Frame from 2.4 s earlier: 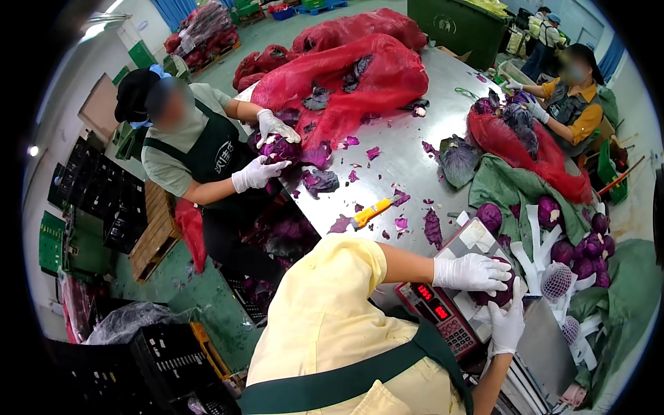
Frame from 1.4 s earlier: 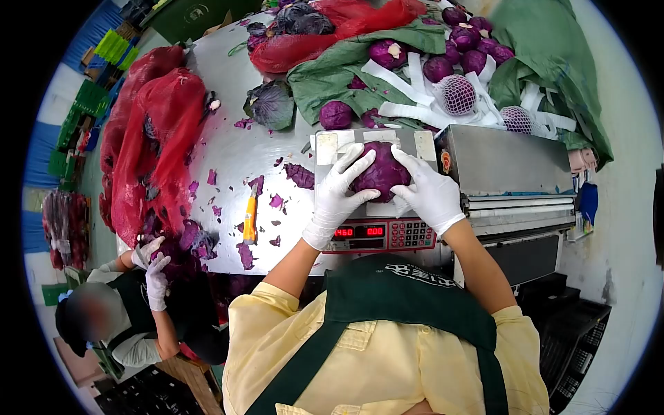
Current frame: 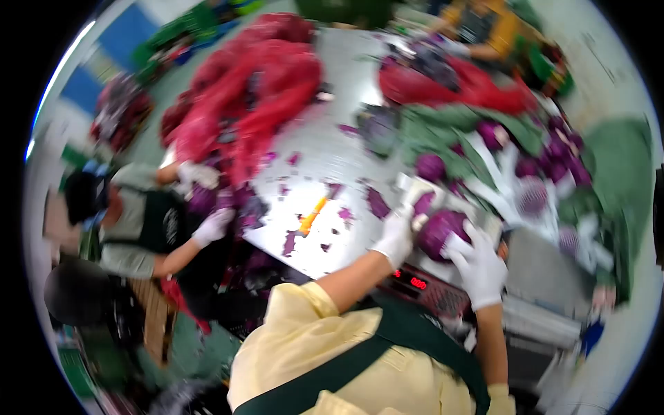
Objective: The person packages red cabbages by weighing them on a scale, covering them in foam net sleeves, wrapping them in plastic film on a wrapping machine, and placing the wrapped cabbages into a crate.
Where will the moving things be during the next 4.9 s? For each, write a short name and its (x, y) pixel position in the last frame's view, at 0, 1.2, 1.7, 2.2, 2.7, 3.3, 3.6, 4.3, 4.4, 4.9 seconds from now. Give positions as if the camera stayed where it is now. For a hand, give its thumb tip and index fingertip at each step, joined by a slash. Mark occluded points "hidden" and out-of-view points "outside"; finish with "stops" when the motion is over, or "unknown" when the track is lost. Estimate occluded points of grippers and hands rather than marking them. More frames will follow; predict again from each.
red cabbage: (443, 234) (457, 219) (451, 214) (455, 255) (456, 257) (451, 232) stops
white foam net sleeve: hidden hidden hidden hidden hidden (500, 247) (497, 272) (466, 285) (463, 305) (446, 350)
left hand: (410, 200)/(418, 195) (470, 221)/(482, 217) (469, 190)/(485, 176) (440, 263)/(455, 253) (459, 252)/(458, 248) (450, 176)/(451, 159) (375, 127)/(376, 116) (462, 288)/(465, 267) (463, 291)/(466, 273) (459, 301)/(458, 297)
right hand: (453, 252)/(467, 226) (479, 237)/(495, 206) (483, 232)/(493, 213) (465, 273)/(475, 251) (456, 263)/(474, 245) (537, 196)/(530, 194) (413, 245)/(416, 235) (476, 293)/(474, 290) (469, 291)/(465, 289) (449, 305)/(451, 286)

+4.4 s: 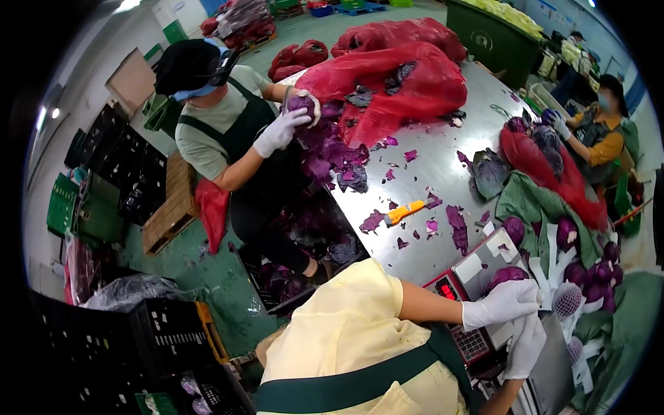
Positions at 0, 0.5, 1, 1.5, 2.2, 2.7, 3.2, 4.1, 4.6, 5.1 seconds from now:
red cabbage: (507, 283) (507, 283) (507, 283) (517, 258) (517, 294) (570, 298) (587, 310) (579, 307) stops
white foam net sleeve: (527, 322) (508, 352) (484, 328) (513, 254) (507, 289) (565, 299) (588, 309) (581, 306) stops
white foam net sleeve: (553, 256) (553, 256) (553, 256) (553, 256) (553, 256) (553, 256) (553, 256) (569, 291) (520, 312) (489, 273)
left hand: (532, 309)/(537, 298) (532, 313)/(529, 312) (502, 312)/(496, 316) (517, 233)/(518, 231) (552, 243)/(544, 278) (611, 257)/(601, 240) (611, 299)/(607, 292) (568, 278)/(563, 273) (558, 267)/(560, 259) (541, 244)/(542, 244)
right hand: (533, 313)/(524, 315) (526, 312)/(527, 301) (536, 316)/(537, 315) (549, 263)/(539, 261) (583, 305)/(574, 306) (608, 321)/(606, 298) (608, 300)/(607, 304) (587, 290)/(578, 280) (542, 279)/(532, 279) (543, 248)/(549, 237)

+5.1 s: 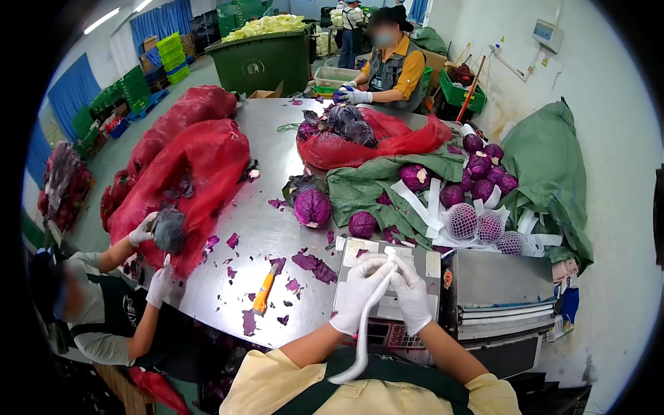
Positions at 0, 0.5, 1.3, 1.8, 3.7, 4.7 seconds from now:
red cabbage: (312, 207) (312, 207) (316, 214) (351, 317) (489, 192) (486, 180)
white foam net sleeve: (368, 316) (363, 263) (310, 210) (358, 320) (489, 194) (486, 180)
white foam net sleeve: (412, 199) (412, 199) (412, 199) (412, 199) (412, 199) (437, 176)
left hand: (389, 267)/(390, 265) (349, 271)/(355, 271) (293, 211)/(306, 209) (321, 267)/(361, 283) (492, 170)/(489, 169) (429, 171)/(428, 168)
right hand: (392, 273)/(392, 254) (376, 221)/(370, 221) (330, 190)/(330, 192) (388, 324)/(367, 332) (489, 185)/(496, 175) (452, 184)/(450, 186)

